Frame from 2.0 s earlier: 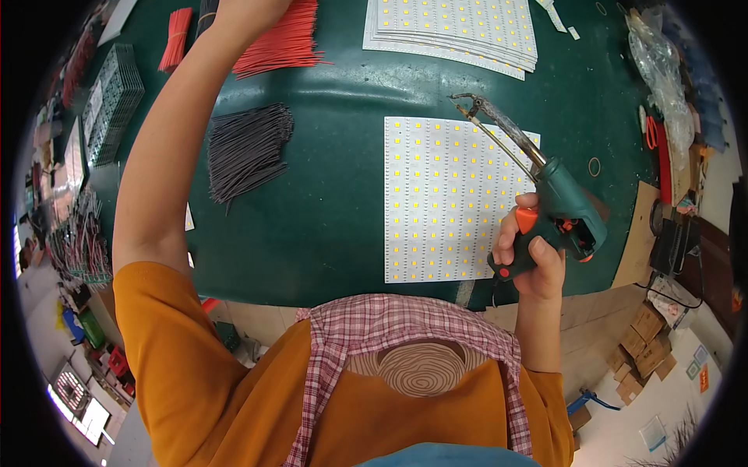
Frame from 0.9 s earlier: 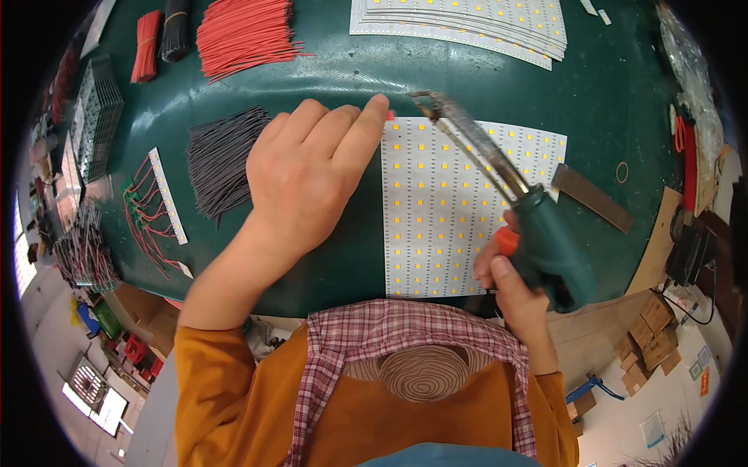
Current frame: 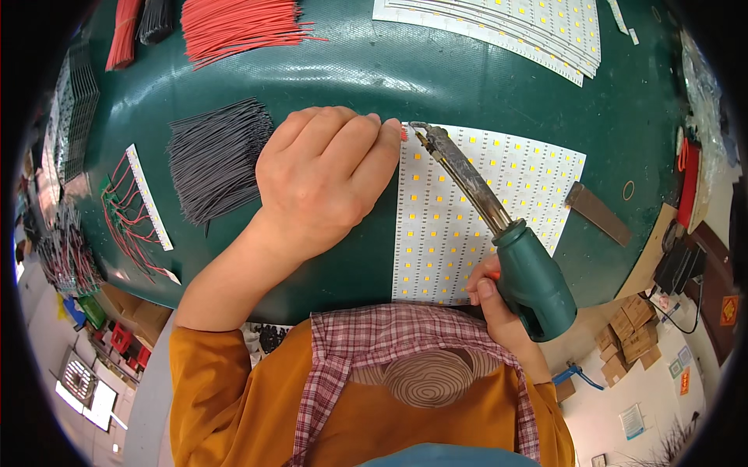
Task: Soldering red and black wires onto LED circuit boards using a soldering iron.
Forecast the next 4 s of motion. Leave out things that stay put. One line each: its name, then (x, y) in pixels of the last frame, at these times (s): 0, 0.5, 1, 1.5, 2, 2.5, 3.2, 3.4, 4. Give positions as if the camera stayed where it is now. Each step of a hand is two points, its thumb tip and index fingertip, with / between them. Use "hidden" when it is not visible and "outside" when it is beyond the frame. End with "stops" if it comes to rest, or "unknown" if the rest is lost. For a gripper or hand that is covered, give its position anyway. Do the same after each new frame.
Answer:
green soldering gun: (512, 237) (506, 237) (510, 239) (513, 234) (519, 231) (560, 217) (579, 206) (581, 207) (580, 200)
small bunch of red wires: (403, 134) (404, 136) (404, 133) (404, 132) (407, 127) (321, 132) (340, 121) (341, 121) (348, 116)
left hand: (378, 141)/(388, 126) (379, 144)/(391, 127) (374, 146)/(393, 120) (379, 137)/(389, 128) (383, 137)/(393, 123) (409, 152)/(402, 149) (424, 145)/(415, 141) stops
right hand: (466, 286)/(467, 280) (460, 288)/(463, 275) (464, 289)/(467, 277) (466, 282)/(470, 274) (473, 280)/(480, 263) (513, 260)/(527, 233) (532, 250)/(548, 220) stops

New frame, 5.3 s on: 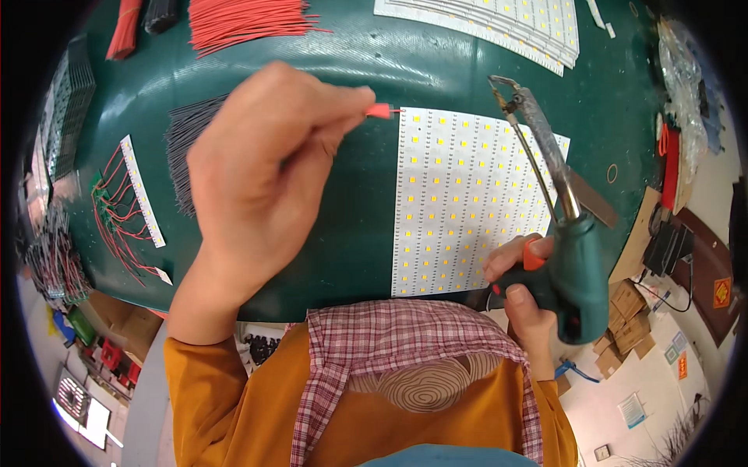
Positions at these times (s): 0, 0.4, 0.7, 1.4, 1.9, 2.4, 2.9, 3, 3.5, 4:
green soldering gun: (570, 228) (502, 235) (498, 237) (484, 243) (501, 236) (488, 233) (501, 234) (500, 234) (488, 247) (481, 249)
small bunch of red wires: (376, 111) (389, 143) (390, 143) (390, 142) (393, 139) (392, 139) (390, 139) (391, 138) (391, 153) (389, 155)
left hand: (342, 119)/(357, 105) (363, 154)/(374, 139) (360, 148)/(378, 136) (359, 155)/(380, 136) (363, 151)/(382, 133) (361, 153)/(380, 134) (359, 151)/(378, 134) (357, 150)/(376, 133) (359, 167)/(379, 149) (362, 170)/(380, 150)
right hand: (502, 282)/(516, 240) (461, 288)/(472, 245) (456, 288)/(457, 286) (449, 295)/(452, 278) (460, 285)/(460, 283) (450, 290)/(451, 276) (461, 284)/(463, 272) (460, 285)/(460, 283) (452, 295)/(452, 285) (452, 296)/(452, 286)

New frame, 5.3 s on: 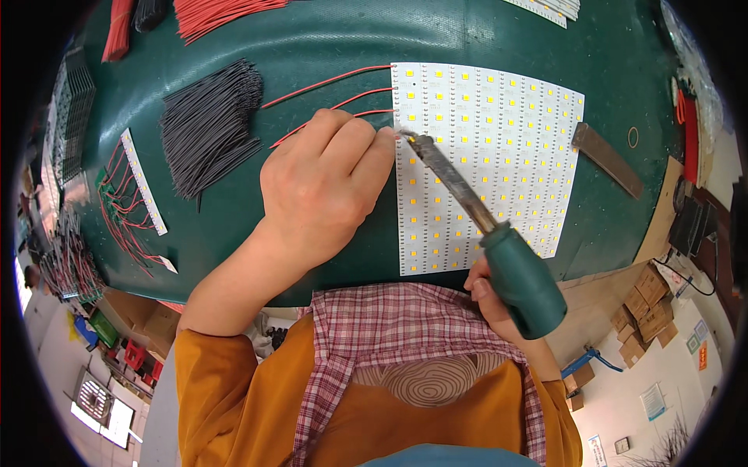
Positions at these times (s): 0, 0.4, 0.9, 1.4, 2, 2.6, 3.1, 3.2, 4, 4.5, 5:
green soldering gun: (498, 238) (512, 235) (500, 247) (493, 248) (501, 256) (498, 257) (492, 257) (492, 257) (527, 239) stops
small bunch of red wires: (396, 133) (397, 134) (399, 150) (396, 151) (394, 173) (396, 168) (396, 169) (398, 168) (336, 129) stops
left hand: (365, 151)/(385, 132) (361, 148)/(384, 131) (368, 166)/(384, 150) (366, 168)/(383, 151) (366, 185)/(381, 173) (362, 179)/(384, 172) (366, 182)/(388, 172) (366, 181)/(388, 171) outside outside outside
right hand: (467, 289)/(467, 274) (469, 285)/(470, 282) (464, 295)/(464, 278) (463, 296)/(462, 285) (464, 296)/(468, 281) (463, 302)/(466, 286) (461, 305)/(464, 288) (461, 304)/(465, 289) (490, 280)/(496, 257) stops

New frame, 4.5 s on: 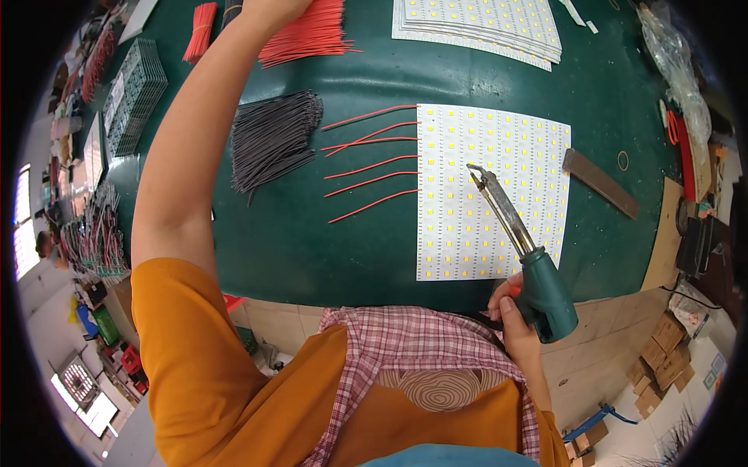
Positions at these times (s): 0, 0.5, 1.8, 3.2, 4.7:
green soldering gun: (533, 260) (531, 264) (506, 278) (512, 289) (506, 300)
left hand: outside outside (387, 219)/(401, 198) (392, 221)/(410, 206) (396, 229)/(414, 218)
right hand: (496, 300)/(504, 276) (495, 302)/(503, 280) (472, 322)/(479, 296) (473, 329)/(475, 314) (477, 335)/(477, 328)

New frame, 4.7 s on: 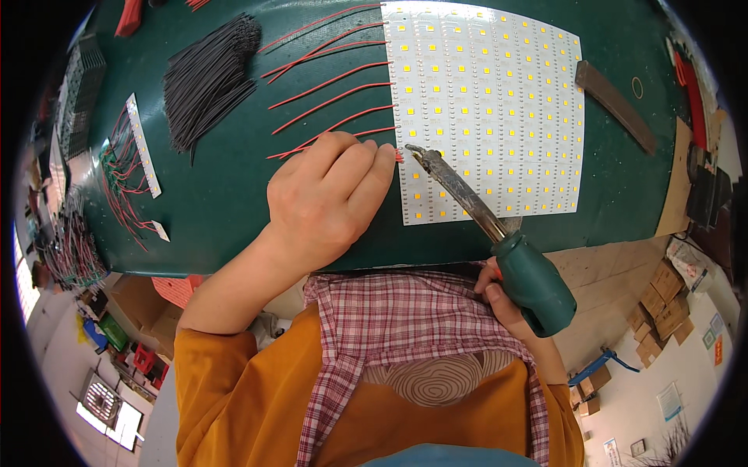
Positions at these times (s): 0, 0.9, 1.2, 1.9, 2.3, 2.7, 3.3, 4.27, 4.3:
green soldering gun: (510, 245) (504, 253) (501, 251) (511, 259) (504, 265) (500, 263) (508, 265) (501, 272) (501, 272)
small bunch of red wires: (397, 155) (397, 174) (397, 173) (388, 180) (397, 191) (397, 191) (398, 188) (398, 203) (397, 203)
left hand: (366, 165)/(387, 147) (368, 181)/(386, 170) (369, 184)/(389, 168) (361, 185)/(376, 172) (366, 201)/(386, 186) (373, 200)/(386, 186) (376, 200)/(388, 186) (373, 215)/(387, 200) (373, 215)/(387, 200)
right hand: (478, 288)/(478, 279) (475, 293)/(477, 267) (476, 288)/(478, 272) (477, 300)/(479, 265) (478, 297)/(481, 283) (476, 297)/(476, 282) (475, 304)/(480, 267) (481, 300)/(481, 300) (481, 300)/(481, 299)

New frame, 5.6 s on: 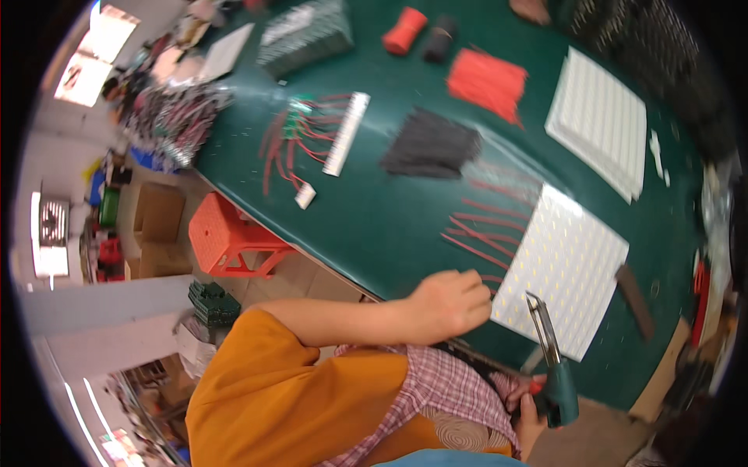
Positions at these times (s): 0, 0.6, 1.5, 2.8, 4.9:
green soldering gun: (555, 371) (609, 307) (605, 309) (581, 313) (592, 315)
small bunch of red wires: (491, 286) (418, 283) (520, 213) (527, 219) (454, 279)
left hand: (471, 320)/(482, 309) (398, 291)/(411, 284) (520, 200)/(534, 197) (523, 210)/(539, 201) (521, 72)/(525, 72)
right hand: (520, 395)/(529, 379) (584, 333)/(584, 309) (579, 330)/(578, 313) (548, 338)/(553, 322) (557, 340)/(565, 324)

